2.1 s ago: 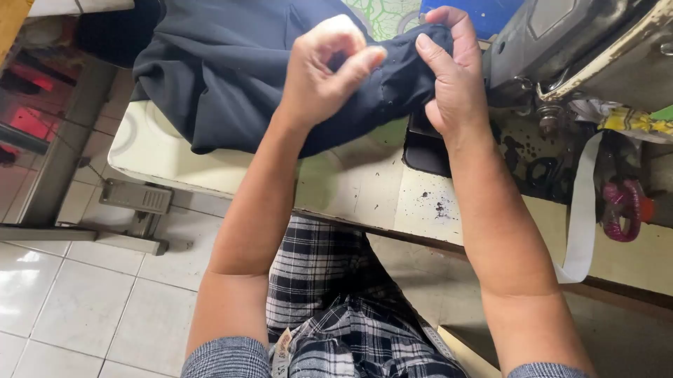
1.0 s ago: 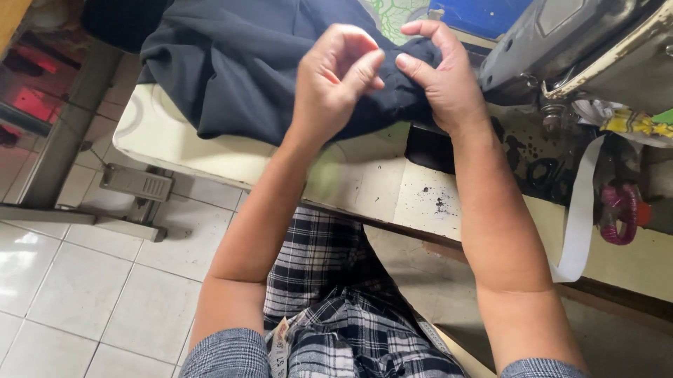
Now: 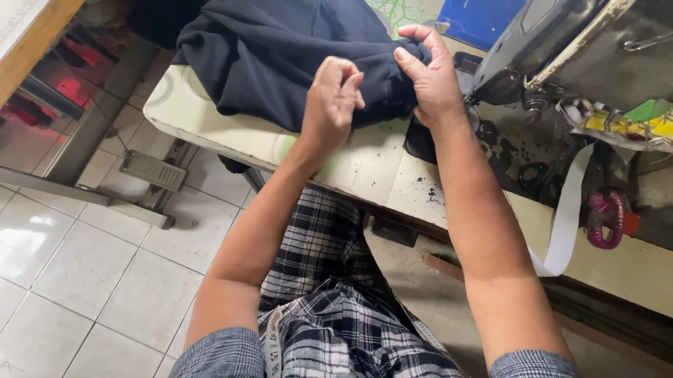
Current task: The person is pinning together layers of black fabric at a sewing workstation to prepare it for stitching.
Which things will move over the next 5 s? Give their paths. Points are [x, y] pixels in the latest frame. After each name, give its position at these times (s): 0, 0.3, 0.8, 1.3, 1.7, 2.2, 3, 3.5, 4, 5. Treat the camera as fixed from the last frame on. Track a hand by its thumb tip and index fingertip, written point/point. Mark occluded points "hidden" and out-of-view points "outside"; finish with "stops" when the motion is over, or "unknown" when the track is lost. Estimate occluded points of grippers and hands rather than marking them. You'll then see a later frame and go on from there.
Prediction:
black fabric garment: [294, 55] [298, 61] [295, 56] [291, 63] [290, 65] [290, 65] [295, 64] [296, 65] [299, 62] [301, 68]
left hand: [356, 75]/[356, 89] [284, 155]/[262, 180] [386, 61]/[384, 60] [385, 73]/[380, 75] [383, 74]/[377, 77] [380, 73]/[377, 76] [388, 77]/[388, 77] [384, 69]/[381, 79] [387, 67]/[385, 73] [241, 223]/[231, 208]
right hand: [395, 52]/[402, 34] [401, 49]/[407, 34] [394, 72]/[405, 49] [395, 73]/[402, 56] [392, 74]/[398, 59] [394, 73]/[400, 56] [402, 67]/[410, 52] [398, 69]/[406, 52] [396, 73]/[403, 53] [407, 61]/[402, 54]

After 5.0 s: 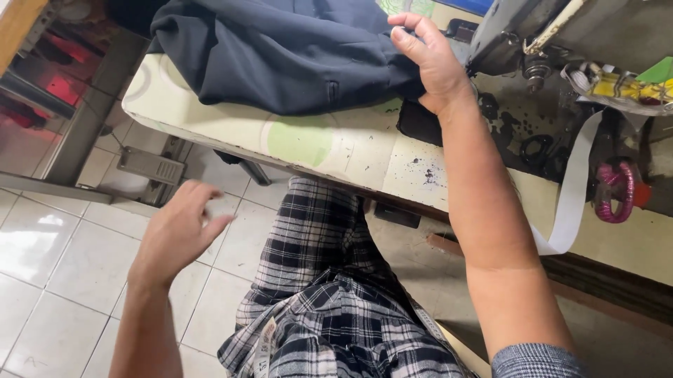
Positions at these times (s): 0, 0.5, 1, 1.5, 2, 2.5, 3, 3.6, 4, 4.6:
left hand: [232, 217]/[221, 201] [368, 65]/[373, 65] [377, 54]/[378, 56] [365, 53]/[368, 57] [347, 121]/[327, 118] [372, 47]/[374, 51] [371, 46]/[372, 51] [367, 52]/[370, 58] [375, 59]/[380, 58] [376, 56]/[379, 60]
right hand: [396, 33]/[390, 25] [388, 48]/[393, 21] [384, 48]/[392, 21] [387, 45]/[394, 18] [384, 43]/[397, 13] [381, 47]/[392, 18] [380, 49]/[390, 19] [389, 42]/[400, 18] [388, 40]/[402, 11] [387, 42]/[402, 11]

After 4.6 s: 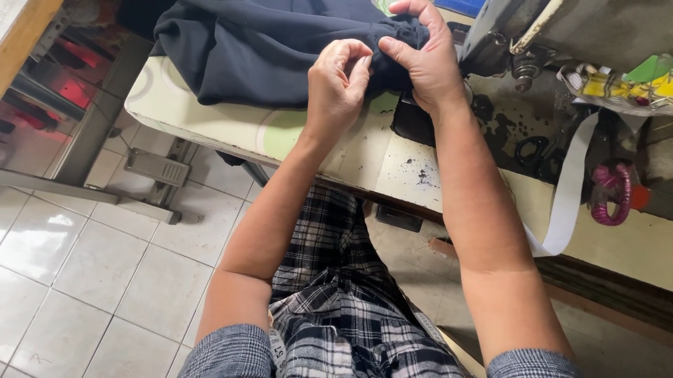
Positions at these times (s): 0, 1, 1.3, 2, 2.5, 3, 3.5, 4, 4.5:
black fabric garment: [282, 46] [283, 47] [274, 43] [280, 41] [268, 38] [268, 41] [272, 47] stops
left hand: [366, 56]/[370, 60] [309, 206]/[306, 211] [323, 80]/[327, 79] [355, 58]/[350, 67] [345, 20]/[344, 33] [349, 23]/[346, 11] [357, 44]/[355, 38] [361, 42]/[361, 46] [362, 56]/[364, 57]
right hand: [378, 43]/[392, 12] [389, 33]/[395, 10] [389, 32]/[393, 3] [402, 19]/outside [384, 23]/[385, 21] [375, 37]/[368, 36] [380, 34]/[377, 29] [390, 31]/[386, 32] [389, 31]/[387, 40]

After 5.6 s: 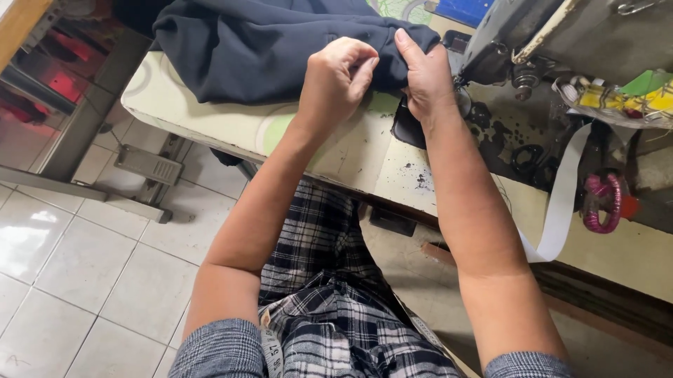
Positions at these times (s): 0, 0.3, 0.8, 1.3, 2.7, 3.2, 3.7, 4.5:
left hand: [376, 58]/[376, 61] [372, 52]/[373, 53] [365, 50]/[365, 51] [367, 90]/[370, 97] [372, 51]/[374, 50] [364, 57]/[367, 57] [373, 51]/[373, 51] [359, 57]/[362, 56]

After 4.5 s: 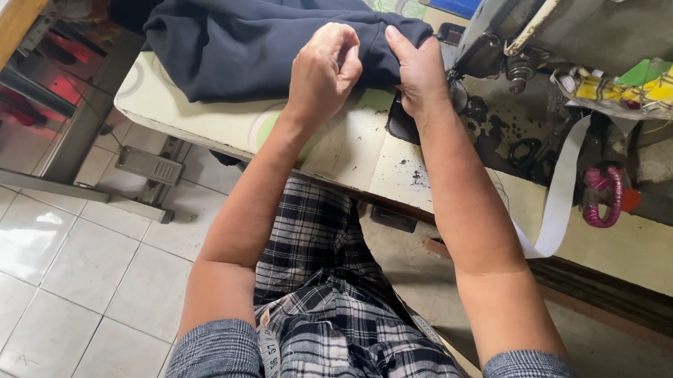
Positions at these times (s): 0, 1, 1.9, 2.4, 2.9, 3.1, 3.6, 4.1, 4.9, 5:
black fabric garment: [273, 44] [261, 41] stops
left hand: [349, 52]/[353, 51] [352, 27]/[346, 38] [363, 53]/[350, 55] [354, 48]/[355, 52] [351, 48]/[350, 56] [349, 47]/[351, 55] [352, 43]/[354, 29] [352, 39]/[343, 48] [353, 48]/[356, 50] [353, 47]/[356, 50]
right hand: [386, 29]/[382, 30] [363, 54]/[358, 41] [365, 47]/[360, 36] [368, 44]/[364, 38] [364, 46]/[361, 36] [365, 45]/[363, 34] [368, 42]/[363, 37] [356, 55]/[353, 43] [366, 41]/[365, 40] [366, 41]/[367, 46]

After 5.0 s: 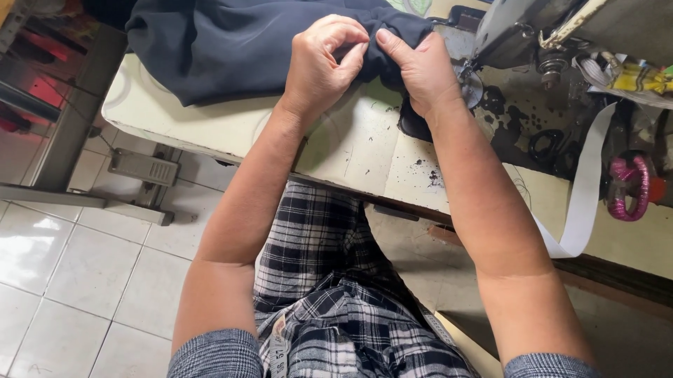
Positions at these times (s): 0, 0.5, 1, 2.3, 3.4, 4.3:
left hand: [363, 42]/[367, 45] [358, 45]/[359, 46] [356, 48]/[360, 48] [361, 58]/[352, 65] [250, 124]/[248, 146] [361, 54]/[365, 47]
right hand: [376, 33]/[377, 39] [373, 36]/[372, 37] [380, 29]/[373, 24] [369, 34]/[365, 28] [379, 21]/[359, 28] [382, 20]/[375, 15]

